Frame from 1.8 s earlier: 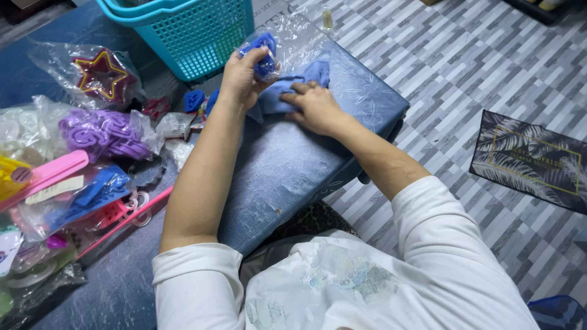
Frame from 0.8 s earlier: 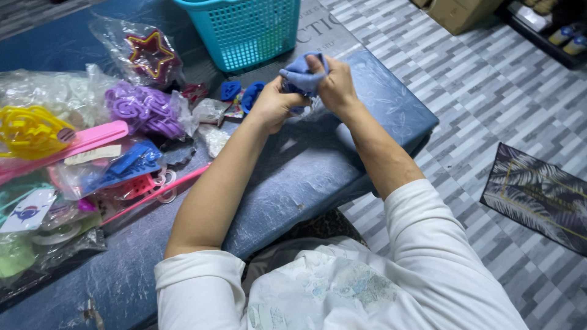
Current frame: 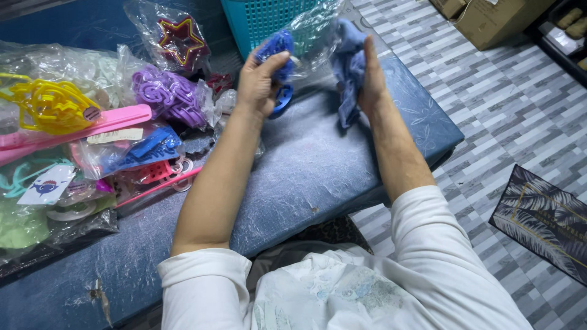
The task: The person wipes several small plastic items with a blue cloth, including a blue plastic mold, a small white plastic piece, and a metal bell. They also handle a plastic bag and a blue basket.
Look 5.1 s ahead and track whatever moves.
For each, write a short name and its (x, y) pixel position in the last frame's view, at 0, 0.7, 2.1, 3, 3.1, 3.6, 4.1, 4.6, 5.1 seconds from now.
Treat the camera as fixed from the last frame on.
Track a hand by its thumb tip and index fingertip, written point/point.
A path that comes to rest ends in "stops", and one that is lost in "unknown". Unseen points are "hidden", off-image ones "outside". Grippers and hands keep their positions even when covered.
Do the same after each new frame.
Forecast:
blue cloth: (348, 69) (347, 78) (342, 69) (347, 68) (353, 68) (354, 87) (329, 52) (343, 62) (347, 68)
clear plastic bag of blue molds: (292, 48) (320, 69) (314, 68) (311, 64) (313, 63) (324, 58) (285, 64) (302, 66) (281, 73)
left hand: (286, 55)/(275, 42) (314, 87)/(305, 79) (313, 80)/(308, 72) (322, 96)/(310, 81) (321, 95)/(310, 80) (308, 82)/(287, 64) (307, 65)/(304, 66) (313, 76)/(303, 61) (283, 78)/(279, 64)
right hand: (371, 39)/(342, 48) (345, 50)/(339, 55) (332, 61)/(331, 57) (334, 57)/(333, 57) (344, 49)/(338, 52) (333, 59)/(333, 56) (318, 72)/(317, 63) (325, 64)/(320, 65) (335, 61)/(336, 66)

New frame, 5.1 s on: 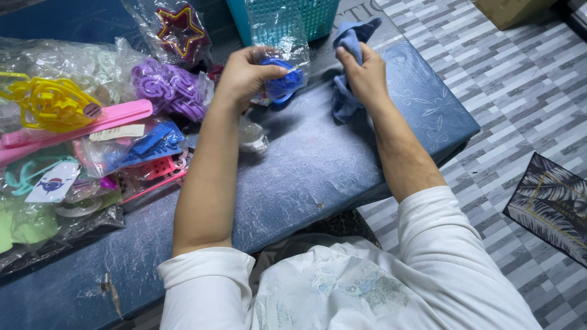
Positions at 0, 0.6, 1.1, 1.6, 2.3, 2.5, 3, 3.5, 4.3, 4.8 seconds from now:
blue cloth: (348, 66) (358, 77) (349, 88) stops
clear plastic bag of blue molds: (282, 64) (270, 70) (274, 78) (284, 91) (287, 91) (287, 91) (286, 91) (282, 99) (286, 94) (284, 88)
blue oval bat-logo mold: (283, 99) (283, 99) (298, 96) (335, 25) (316, 39) (319, 37) (318, 51) (307, 66) (294, 90) (288, 85)
left hand: (284, 71)/(280, 54) (265, 89)/(259, 68) (268, 95)/(261, 76) (283, 100)/(278, 83) (286, 102)/(284, 82) (285, 102)/(286, 82) (285, 101)/(285, 81) (291, 72)/(294, 66) (297, 53)/(303, 46) (292, 93)/(286, 77)
right hand: (339, 51)/(341, 56) (306, 77)/(316, 52) (311, 72)/(315, 69) (357, 13)/(361, 16) (327, 35)/(334, 32) (328, 34)/(336, 33) (325, 42)/(331, 37) (318, 50)/(323, 46) (301, 75)/(300, 62) (305, 64)/(306, 60)

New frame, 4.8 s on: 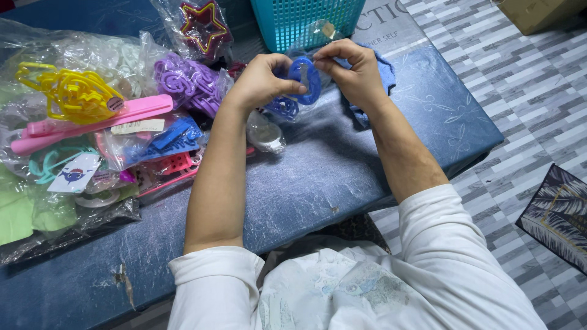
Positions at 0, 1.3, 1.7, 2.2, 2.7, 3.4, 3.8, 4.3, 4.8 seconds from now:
clear plastic bag of blue molds: (295, 86) (302, 74) (305, 70) (300, 77) (290, 50) (306, 31) (299, 31) (283, 32) (291, 53)
blue oval bat-logo mold: (304, 81) (316, 72) (316, 67) (309, 71) (290, 32) (309, 20) (297, 19) (272, 16) (289, 25)
left hand: (303, 92)/(297, 76) (279, 99)/(290, 62) (280, 78)/(290, 57) (300, 75)/(299, 53) (278, 32)/(282, 27) (298, 43)/(276, 16) (299, 48)/(275, 21) (260, 32)/(283, 29) (271, 47)/(296, 50)
right hand: (318, 64)/(318, 59) (328, 51)/(329, 49) (332, 47)/(328, 42) (331, 49)/(327, 45) (311, 65)/(320, 27) (315, 58)/(317, 46) (311, 67)/(312, 40) (321, 54)/(321, 38) (318, 52)/(313, 27)

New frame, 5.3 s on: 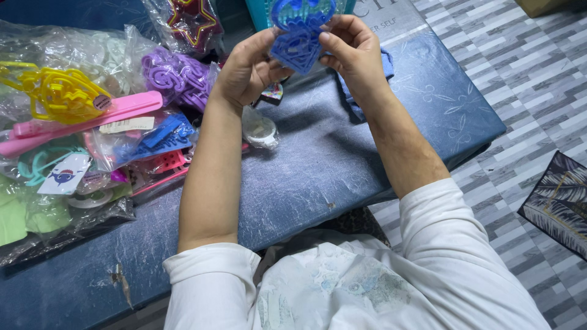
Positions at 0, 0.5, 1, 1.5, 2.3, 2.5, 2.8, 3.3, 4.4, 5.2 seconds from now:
clear plastic bag of blue molds: (301, 37) (299, 37) (298, 39) (298, 39) (297, 37) (287, 39) (260, 25) (259, 31) (270, 44) (288, 50)
blue oval bat-logo mold: (304, 11) (302, 11) (302, 11) (302, 11) (299, 18) (288, 15) (252, 6) (257, 6) (271, 24) (287, 39)
small blue diamond-shaped mold: (275, 66) (275, 66) (275, 66) (275, 66) (275, 66) (275, 66) (275, 66) (270, 73) (312, 53) (344, 47)
left hand: (270, 33)/(291, 30) (268, 34)/(288, 39) (262, 28)/(286, 39) (261, 27)/(285, 38) (282, 41)/(290, 27) (279, 38)/(278, 19) (248, 20)/(242, 3) (246, 26)/(245, 13) (261, 36)/(261, 26) (278, 48)/(279, 39)
right hand: (325, 34)/(325, 22) (325, 33)/(326, 24) (324, 35)/(323, 20) (324, 34)/(324, 20) (317, 42)/(320, 17) (313, 46)/(318, 17) (296, 60)/(298, 47) (282, 70)/(287, 67) (323, 36)/(313, 35) (336, 35)/(329, 23)

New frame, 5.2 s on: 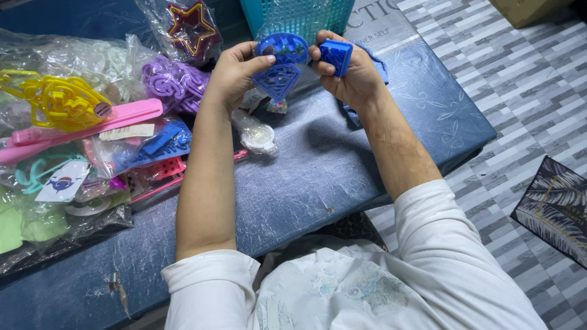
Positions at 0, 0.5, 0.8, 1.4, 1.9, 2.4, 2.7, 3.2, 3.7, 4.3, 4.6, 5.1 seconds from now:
clear plastic bag of blue molds: (283, 60) (285, 63) (288, 65) (289, 65) (288, 65) (289, 64) (289, 65) (289, 64) (289, 64) (280, 63) (288, 69) (292, 82)
blue oval bat-logo mold: (282, 50) (286, 52) (289, 55) (291, 55) (290, 54) (290, 54) (291, 55) (291, 55) (290, 55) (278, 50) (282, 62) (290, 80)
small blue diamond-shaped mold: (336, 57) (340, 58) (342, 62) (342, 67) (342, 68) (342, 67) (343, 67) (340, 60) (340, 57) (327, 25) (352, 11) (347, 21)
left hand: (273, 59)/(274, 50) (276, 61)/(277, 51) (279, 63)/(280, 55) (279, 62)/(281, 54) (279, 62)/(280, 55) (279, 62)/(282, 54) (279, 63)/(282, 54) (279, 62)/(281, 56) (279, 61)/(282, 54) (264, 60)/(267, 50) (269, 68)/(273, 56) (272, 69)/(280, 61)
right hand: (329, 45)/(321, 34) (332, 48)/(325, 39) (331, 52)/(328, 49) (331, 56)/(327, 54) (331, 57)/(326, 58) (334, 51)/(322, 52) (334, 44)/(320, 50) (341, 33)/(317, 42) (347, 28)/(321, 42) (341, 28)/(338, 16) (361, 9)/(366, 3) (354, 15)/(356, 8)

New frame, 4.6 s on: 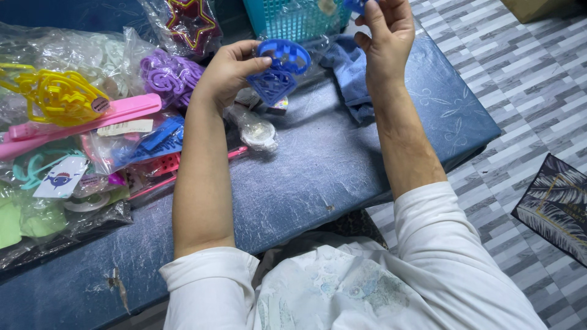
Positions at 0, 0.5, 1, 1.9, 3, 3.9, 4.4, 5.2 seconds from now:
clear plastic bag of blue molds: (289, 64) (293, 77) (286, 75) (287, 76) (287, 80) (295, 77) (298, 78) (305, 74)
blue oval bat-logo mold: (283, 57) (291, 75) (287, 71) (288, 75) (288, 80) (296, 77) (300, 80) (307, 76)
small blue diamond-shaped mold: (356, 5) (350, 15) (319, 59) (308, 71) (303, 72) (308, 63) (310, 64) (319, 66)
left hand: (270, 62)/(275, 50) (273, 64)/(281, 56) (265, 51)/(274, 52) (267, 40)/(280, 62) (281, 57)/(285, 52) (288, 57)/(291, 50) (287, 52)/(294, 53) (304, 57)/(301, 44)
right hand: (365, 3)/outside (357, 9)/(359, 2) (329, 46)/(323, 41) (314, 61)/(311, 50) (314, 75)/(317, 56) (323, 43)/(326, 43) (329, 40)/(333, 38) (329, 32)/(330, 33)

